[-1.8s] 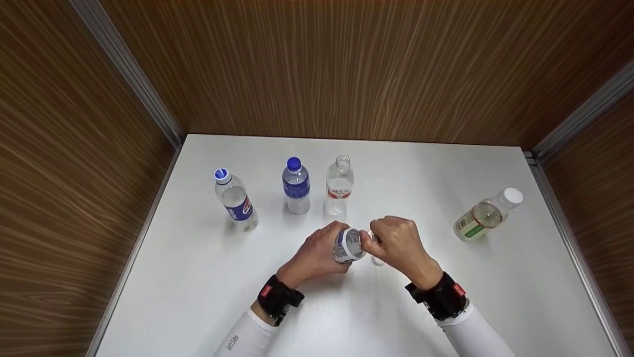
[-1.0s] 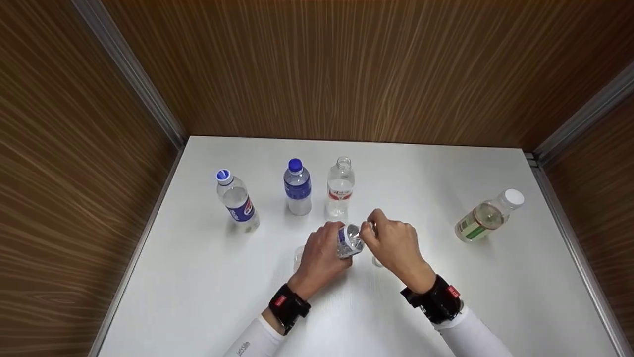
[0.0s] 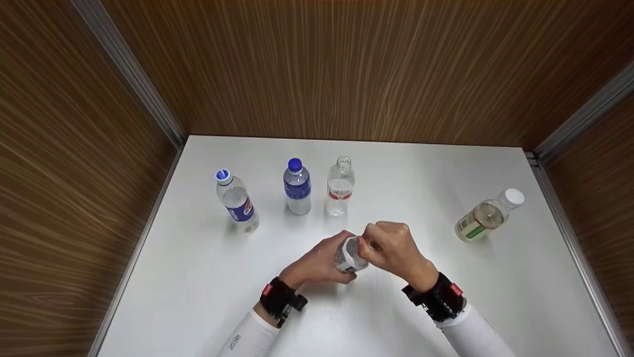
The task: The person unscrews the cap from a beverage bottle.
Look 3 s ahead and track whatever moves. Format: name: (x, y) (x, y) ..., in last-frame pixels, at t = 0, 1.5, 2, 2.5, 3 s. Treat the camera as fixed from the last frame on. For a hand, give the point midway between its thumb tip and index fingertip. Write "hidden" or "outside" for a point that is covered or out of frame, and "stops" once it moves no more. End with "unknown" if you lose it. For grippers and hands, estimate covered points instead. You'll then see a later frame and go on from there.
clear bottle with white and dark label: (346, 256) (345, 251) (343, 258) (343, 243) (343, 247)
small white cap with printed mark: hidden hidden (368, 245) (373, 230) (366, 233)
left hand: (362, 258) (360, 251) (359, 260) (352, 238) (353, 244)
right hand: (370, 237) (372, 231) (367, 239) (373, 223) (366, 232)

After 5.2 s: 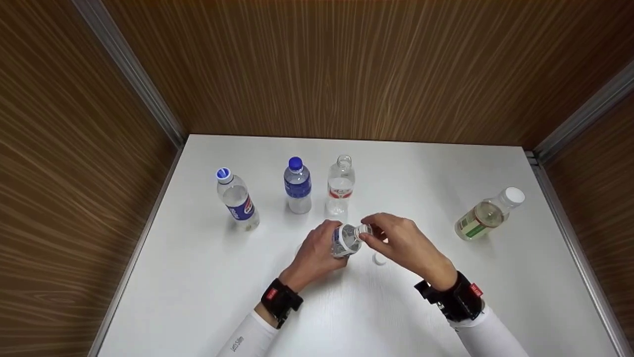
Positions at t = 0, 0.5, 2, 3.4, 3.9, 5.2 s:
small white cap with printed mark: (368, 230) (369, 233) (369, 234) (377, 229) (365, 252) (359, 257)
right hand: (366, 229) (368, 233) (368, 235) (376, 231) (367, 251) (366, 259)

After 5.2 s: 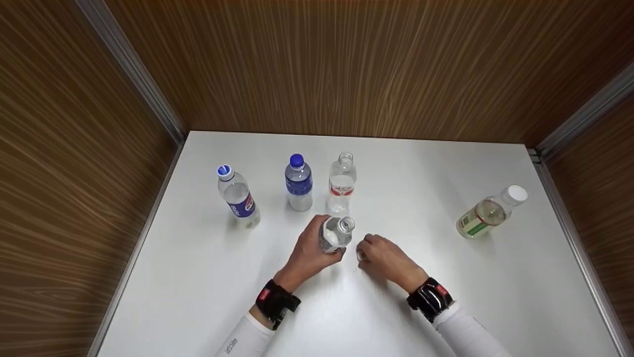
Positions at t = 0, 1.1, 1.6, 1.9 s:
clear bottle with white and dark label: (333, 236) (337, 239) (344, 238) (351, 234)
left hand: (344, 232) (353, 232) (359, 231) (351, 227)
right hand: (367, 257) (353, 238) (346, 240) (356, 233)

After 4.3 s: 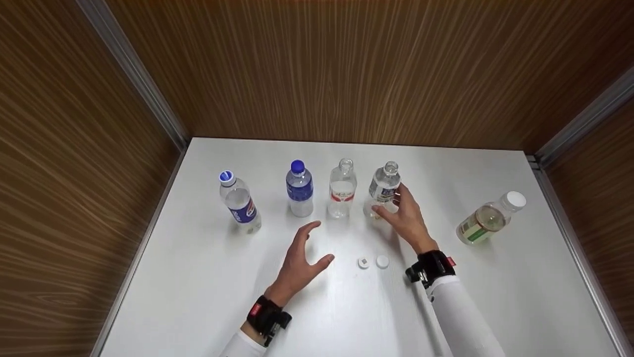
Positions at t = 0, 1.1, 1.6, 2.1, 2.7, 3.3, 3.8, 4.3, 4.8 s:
wide-mouth bottle with green label: (485, 221) (485, 221) (485, 221) (486, 220) (478, 222) (428, 228) (377, 237) (358, 244) (352, 246)
large white cap: (514, 200) (514, 200) (514, 200) (514, 200) (509, 202) (461, 212) (405, 223) (378, 232) (374, 234)
right hand: (388, 191) (491, 190) (525, 196) (503, 203) (485, 208) (431, 217) (384, 227) (360, 237) (360, 241)

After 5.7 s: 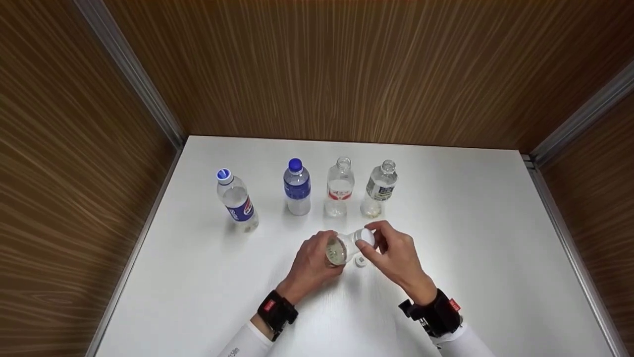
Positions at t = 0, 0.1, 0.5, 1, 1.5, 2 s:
left hand: (346, 248) (346, 247) (348, 250) (355, 261) (349, 246) (344, 239)

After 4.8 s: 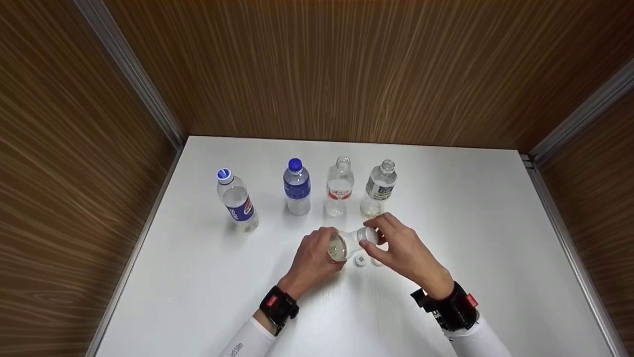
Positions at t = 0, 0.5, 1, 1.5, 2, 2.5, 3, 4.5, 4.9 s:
wide-mouth bottle with green label: (337, 247) (336, 246) (330, 242) (326, 240) (326, 240) (326, 240) (326, 239) (348, 235) (362, 236)
large white cap: (369, 236) (368, 235) (379, 233) (382, 241) (394, 246) (397, 255) (394, 258) (399, 258) hidden
left hand: (346, 244) (345, 243) (339, 240) (336, 237) (337, 238) (337, 238) (336, 237) (361, 231) (359, 230)
right hand: (369, 233) (369, 233) (378, 232) (383, 239) (394, 245) (399, 253) (398, 256) (352, 241) (368, 236)

